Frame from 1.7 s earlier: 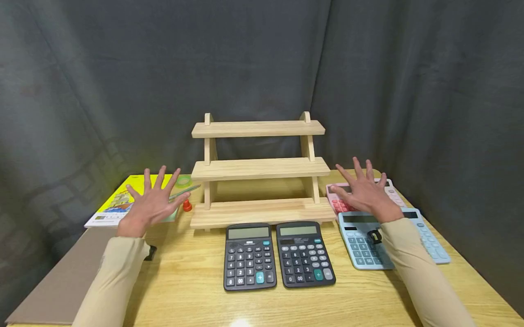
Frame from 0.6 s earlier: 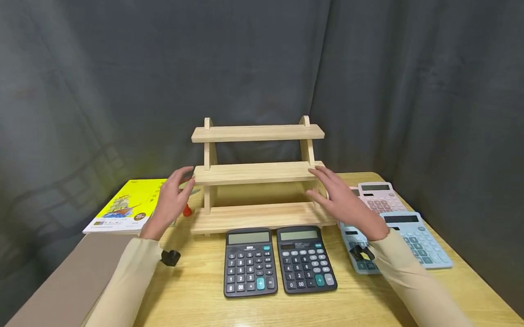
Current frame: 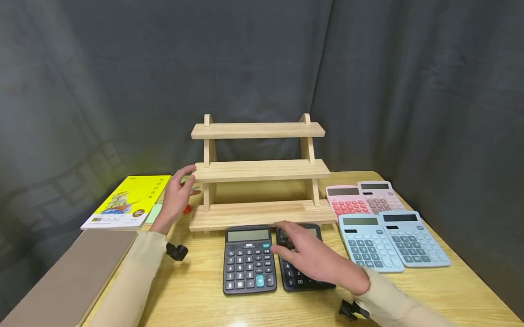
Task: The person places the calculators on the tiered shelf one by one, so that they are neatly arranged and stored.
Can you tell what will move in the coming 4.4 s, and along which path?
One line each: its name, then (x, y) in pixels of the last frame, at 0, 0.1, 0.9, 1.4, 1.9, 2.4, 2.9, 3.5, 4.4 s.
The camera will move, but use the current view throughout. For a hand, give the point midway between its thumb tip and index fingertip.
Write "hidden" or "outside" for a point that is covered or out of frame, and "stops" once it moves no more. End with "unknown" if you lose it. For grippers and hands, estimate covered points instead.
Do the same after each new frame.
black calculator with dark keys: (249, 260) (249, 260) (238, 265) (235, 266) (234, 265) (239, 263) (250, 230) (250, 156) (234, 123)
right hand: (274, 236) (270, 244) (244, 271) (235, 279) (237, 277) (245, 276) (256, 240) (252, 163) (232, 128)

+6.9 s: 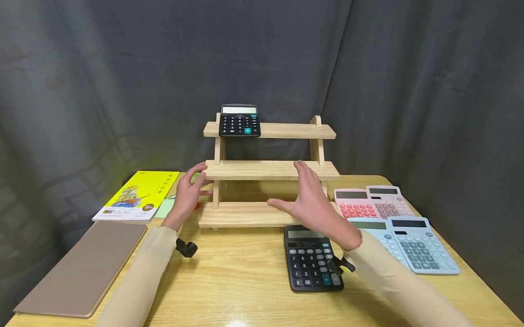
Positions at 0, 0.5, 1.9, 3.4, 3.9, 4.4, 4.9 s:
black calculator with gray and black keys: (313, 258) (313, 258) (298, 260) (300, 242) (311, 190) (307, 148) (302, 126)
right hand: (285, 181) (308, 226) (299, 268) (305, 252) (316, 198) (311, 152) (308, 127)

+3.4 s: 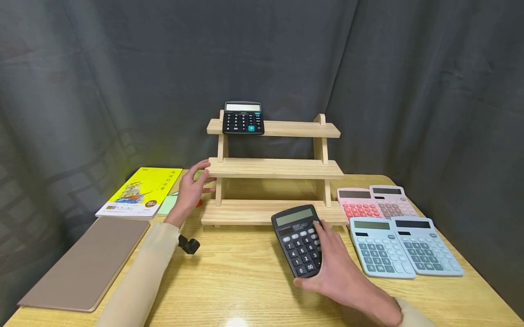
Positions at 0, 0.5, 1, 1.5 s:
black calculator with gray and black keys: (303, 242) (315, 189) (312, 147) (306, 124)
right hand: (309, 252) (320, 198) (316, 151) (312, 126)

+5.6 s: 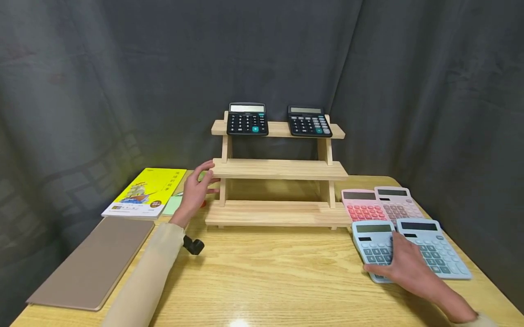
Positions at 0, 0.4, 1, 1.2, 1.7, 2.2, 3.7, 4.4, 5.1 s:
light blue calculator: (384, 251) (383, 250) (382, 251) (383, 250) (386, 248) (365, 234) (270, 167) (254, 161) (247, 161)
right hand: (386, 250) (386, 256) (388, 259) (391, 260) (395, 258) (372, 243) (272, 173) (254, 165) (247, 166)

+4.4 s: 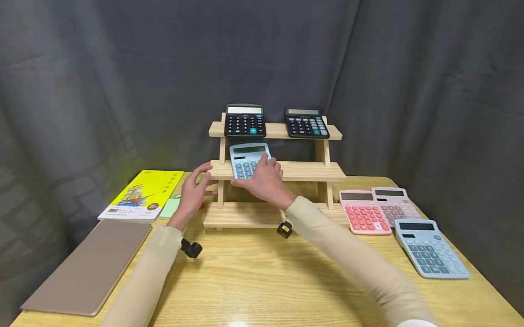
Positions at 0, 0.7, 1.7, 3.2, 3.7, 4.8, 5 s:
light blue calculator: (430, 248) (430, 248) (430, 248) (428, 247) (428, 247) (421, 243) (420, 240)
right hand: (252, 167) (245, 167) (283, 191) (441, 242) (445, 253) (434, 247) (433, 245)

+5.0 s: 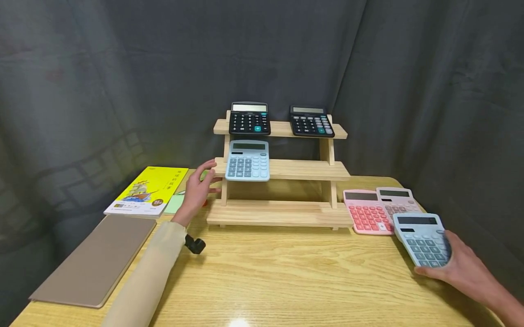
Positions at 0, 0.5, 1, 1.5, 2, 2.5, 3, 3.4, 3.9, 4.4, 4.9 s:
light blue calculator: (425, 242) (401, 226) (359, 197) (324, 172) (314, 164) stops
right hand: (438, 247) (411, 232) (368, 204) (330, 179) (318, 169) (315, 168) (318, 168) (353, 172) (383, 217) (380, 226) (381, 220)

